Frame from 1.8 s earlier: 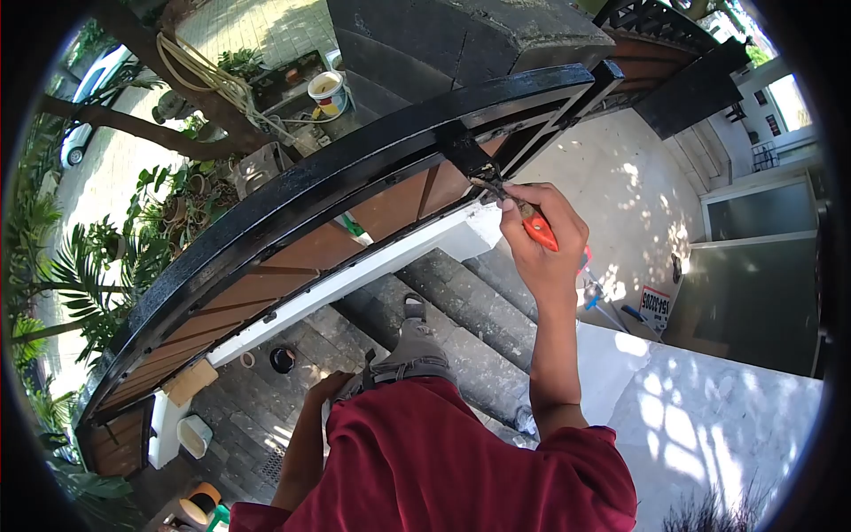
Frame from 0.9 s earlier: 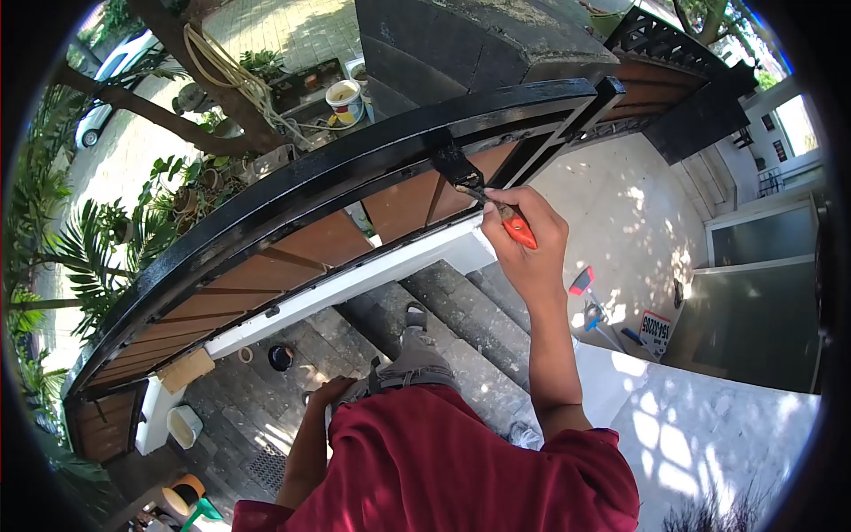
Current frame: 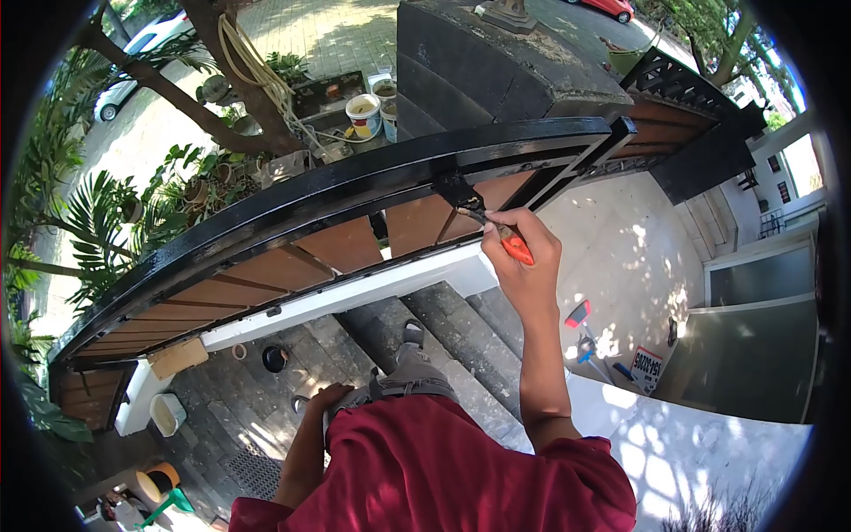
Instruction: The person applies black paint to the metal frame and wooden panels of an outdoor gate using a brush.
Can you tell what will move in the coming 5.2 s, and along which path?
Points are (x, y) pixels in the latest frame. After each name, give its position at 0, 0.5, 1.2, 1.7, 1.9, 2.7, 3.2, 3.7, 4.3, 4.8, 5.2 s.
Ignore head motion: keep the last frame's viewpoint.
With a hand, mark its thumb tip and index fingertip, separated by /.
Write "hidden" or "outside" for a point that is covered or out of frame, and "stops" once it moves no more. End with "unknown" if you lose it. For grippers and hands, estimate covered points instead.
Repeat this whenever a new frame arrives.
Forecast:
paintbrush with orange-tipped handle: (487, 219) (483, 214) (481, 217) (474, 220) (472, 221) (452, 225) (440, 229) (422, 234) (411, 243) (400, 245) (416, 249)
right hand: (490, 230)/(497, 219) (489, 224)/(497, 215) (487, 227)/(496, 219) (479, 231)/(487, 223) (475, 231)/(484, 223) (456, 235)/(468, 227) (442, 238)/(454, 230) (426, 243)/(437, 235) (413, 250)/(424, 244) (402, 255)/(415, 249) (417, 255)/(430, 249)

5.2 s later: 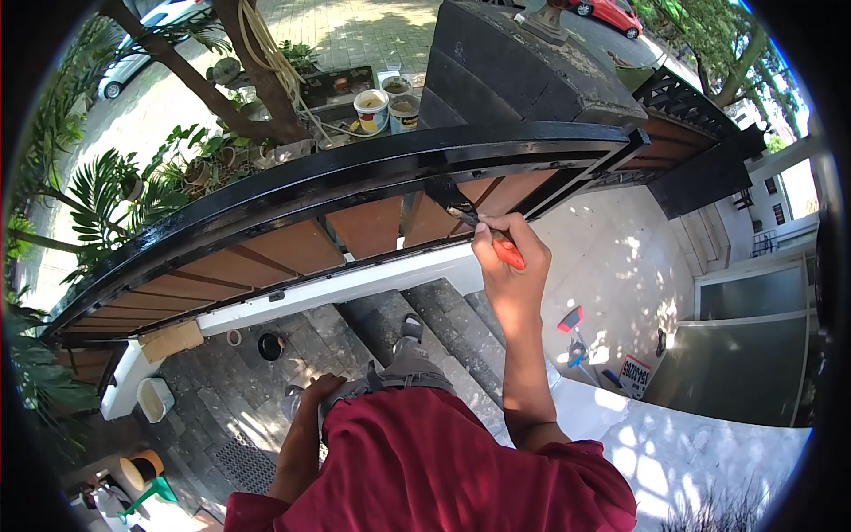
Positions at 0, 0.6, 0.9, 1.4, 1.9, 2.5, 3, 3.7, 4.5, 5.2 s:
paintbrush with orange-tipped handle: (475, 223) (484, 220) (481, 215) (484, 210) (480, 209) (479, 212) (470, 224) (462, 223) (456, 219) (454, 219)
left hand: (344, 382)/(346, 381) (346, 379)/(346, 378) (343, 377)/(345, 375) (343, 374)/(346, 372) (349, 373)/(347, 372) (347, 373)/(350, 372) (347, 373)/(347, 372) (369, 310)/(371, 298) (377, 326)/(377, 315) (372, 329)/(372, 319)
right hand: (476, 229)/(487, 225) (487, 227)/(495, 221) (486, 223)/(494, 217) (488, 218)/(497, 212) (484, 217)/(493, 211) (484, 221)/(492, 215) (475, 229)/(484, 223) (465, 229)/(477, 226) (454, 227)/(468, 222) (457, 227)/(468, 221)

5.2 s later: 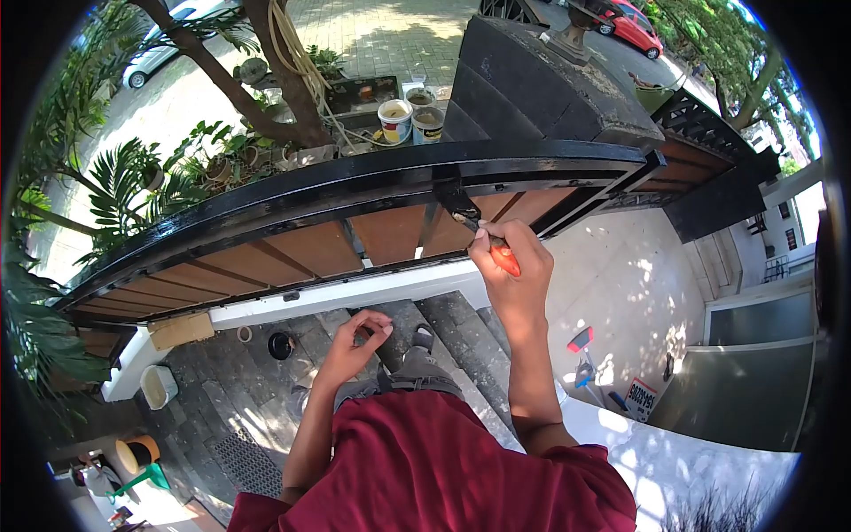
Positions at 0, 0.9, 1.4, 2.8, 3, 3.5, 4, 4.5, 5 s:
paintbrush with orange-tipped handle: (477, 227) (485, 231) (486, 233) (576, 264) (568, 303) (556, 343) (512, 298) (449, 304) (333, 336)
left hand: (388, 331)/(389, 322) (390, 331)/(390, 323) (391, 331)/(391, 323) (423, 334)/(423, 320) (488, 439)/(545, 386) (609, 428)/(699, 422) (402, 318)/(463, 322) (298, 302)/(282, 275) (263, 427)/(263, 423)
right hand: (480, 235)/(490, 230) (484, 242)/(492, 231) (485, 241)/(497, 234) (598, 266)/(593, 269) (574, 302)/(577, 297) (559, 341)/(564, 337) (514, 301)/(517, 295) (454, 313)/(451, 302) (340, 337)/(332, 329)

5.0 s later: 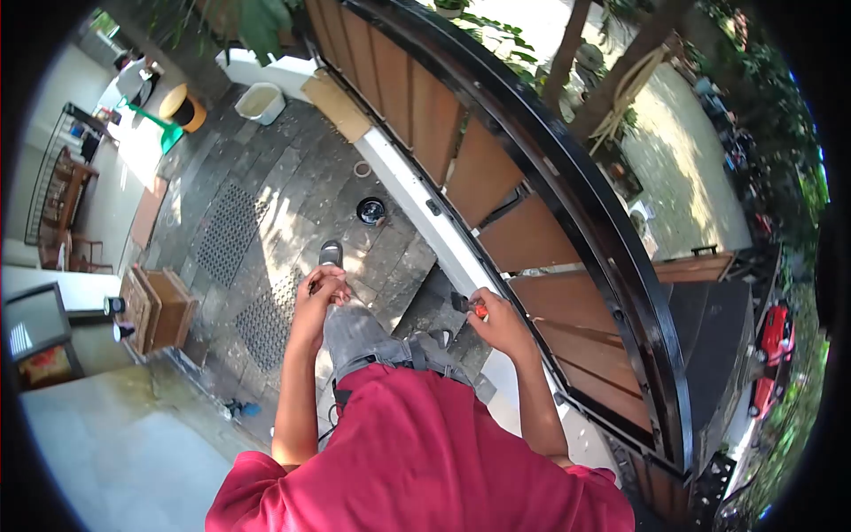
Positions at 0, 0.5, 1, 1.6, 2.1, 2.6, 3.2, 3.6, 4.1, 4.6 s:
paintbrush with orange-tipped handle: (469, 306) (389, 247) (381, 257) (392, 212) (360, 213) (334, 220) (333, 216) (335, 212) stops
left hand: (339, 278)/(341, 274) (311, 298)/(314, 294) (373, 272)/(370, 268) (386, 268)/(387, 265) (352, 233)/(347, 228) (338, 231)/(340, 233) (333, 227)/(334, 228) (334, 223)/(335, 225) (339, 223)/(339, 225) (340, 220)/(341, 223)
right hand: (473, 314)/(475, 301) (401, 256)/(401, 259) (379, 266)/(380, 266) (390, 220)/(395, 214) (355, 221)/(369, 212) (362, 218)/(367, 220) (378, 219)/(380, 222) (378, 219)/(379, 221) (381, 219)/(381, 220) (386, 217)/(385, 218)

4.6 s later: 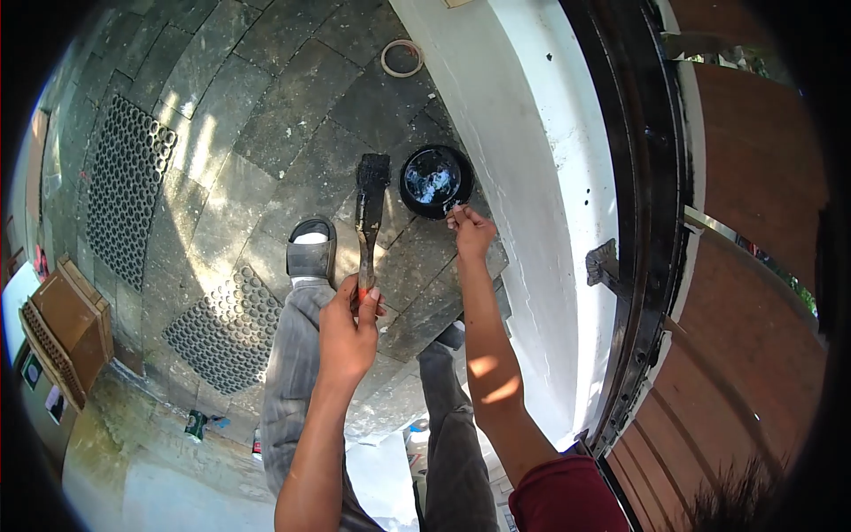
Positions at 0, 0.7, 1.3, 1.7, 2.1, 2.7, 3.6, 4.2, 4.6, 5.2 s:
paintbrush with orange-tipped handle: (368, 229) (332, 405) outside outside (602, 524) (575, 531) (573, 515) (574, 507) (556, 512) (543, 522)
small black paint pot with handle: (436, 181) (520, 419) (594, 508) (584, 514) outside outside outside (498, 527) stops
left hand: (373, 289)/(375, 288) (367, 426)/(376, 417) outside outside outside outside (565, 523)/(561, 519) (566, 514)/(563, 511) (546, 519)/(542, 515) (532, 530)/(529, 525)
right hand: (456, 206)/(453, 208) (548, 411)/(538, 419) (593, 501)/(584, 504) (564, 521)/(559, 523) outside outside outside outside/(484, 531) outside/(483, 531) (485, 525)/(483, 524)

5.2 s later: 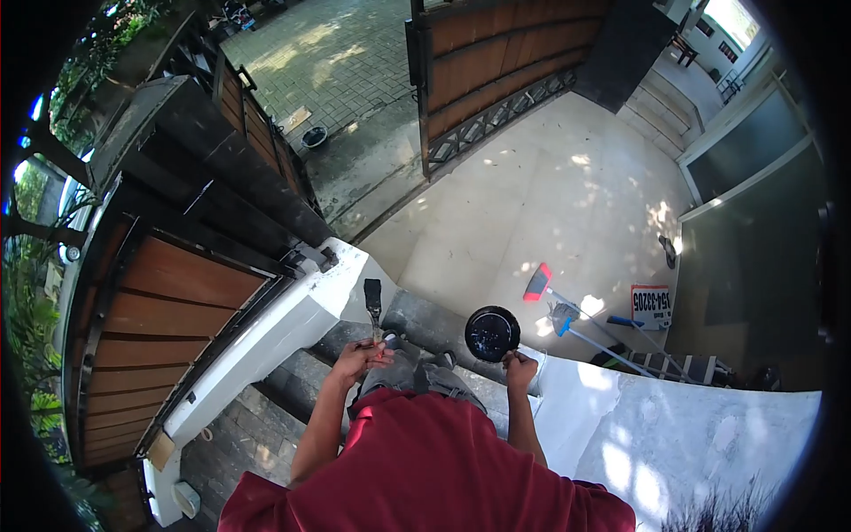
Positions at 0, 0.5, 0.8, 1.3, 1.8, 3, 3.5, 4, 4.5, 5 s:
paintbrush with orange-tipped handle: (375, 317) (332, 310) (342, 281) (411, 216) (415, 183) (424, 180) (425, 203) (434, 192) stops
small black paint pot with handle: (492, 334) (463, 299) (462, 275) (485, 234) (485, 199) (472, 151) (462, 179) (460, 185) stops
left hand: (382, 343)/(384, 344) (342, 336)/(347, 337) (347, 306)/(352, 308) (411, 236)/(415, 238) (420, 196)/(422, 199) (429, 187)/(430, 191) (425, 209)/(424, 212) (429, 199)/(427, 200) stops
right hand: (510, 352)/(507, 355) (487, 319)/(483, 324) (486, 300)/(482, 305) (501, 263)/(497, 266) (503, 224)/(500, 228) (482, 165)/(481, 168) (470, 189)/(470, 191) (470, 193)/(470, 195) (471, 193)/(471, 195) (478, 186)/(477, 186)

